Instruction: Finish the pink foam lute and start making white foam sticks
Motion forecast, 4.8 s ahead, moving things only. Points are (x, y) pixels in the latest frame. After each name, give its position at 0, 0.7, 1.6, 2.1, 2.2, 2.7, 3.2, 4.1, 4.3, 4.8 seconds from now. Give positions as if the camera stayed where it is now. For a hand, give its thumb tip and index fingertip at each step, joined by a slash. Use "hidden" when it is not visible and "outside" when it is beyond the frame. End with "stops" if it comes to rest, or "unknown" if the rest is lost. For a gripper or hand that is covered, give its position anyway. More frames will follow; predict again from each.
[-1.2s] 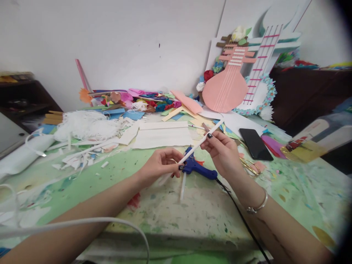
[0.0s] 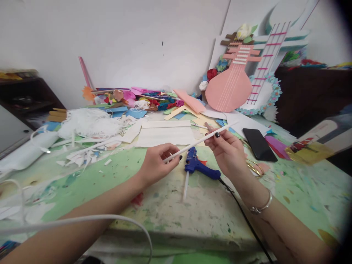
white foam stick: (196, 144) (196, 141) (196, 141) (198, 141) (198, 142) (201, 140) (202, 139) (197, 153) (195, 152) (174, 133)
left hand: (179, 157)/(180, 155) (177, 152)/(167, 157) (176, 152)/(167, 159) (177, 154)/(169, 162) (177, 154)/(170, 162) (176, 154)/(170, 161) (175, 153)/(167, 162) (186, 170)/(188, 171) (187, 173)/(187, 172) (181, 153)/(177, 153)
right hand: (214, 135)/(214, 132) (210, 138)/(209, 135) (210, 137)/(209, 135) (208, 140)/(208, 135) (207, 141)/(208, 137) (212, 138)/(212, 133) (222, 132)/(221, 129) (217, 133)/(216, 130) (215, 134)/(212, 131) (182, 168)/(183, 168)

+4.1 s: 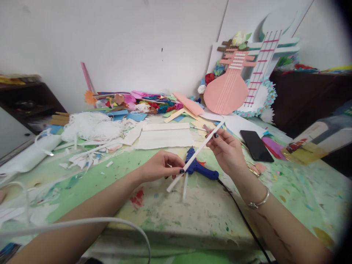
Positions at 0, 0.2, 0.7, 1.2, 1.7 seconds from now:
white foam stick: (196, 154) (194, 153) (173, 135) (176, 136) (172, 136)
left hand: (185, 171)/(187, 172) (186, 173)/(186, 173) (180, 154)/(177, 155) (183, 158)/(179, 158) (180, 154)/(176, 155)
right hand: (214, 135)/(213, 132) (212, 136)/(209, 133) (182, 168)/(182, 169) (184, 165)/(181, 168) (188, 160)/(184, 164)

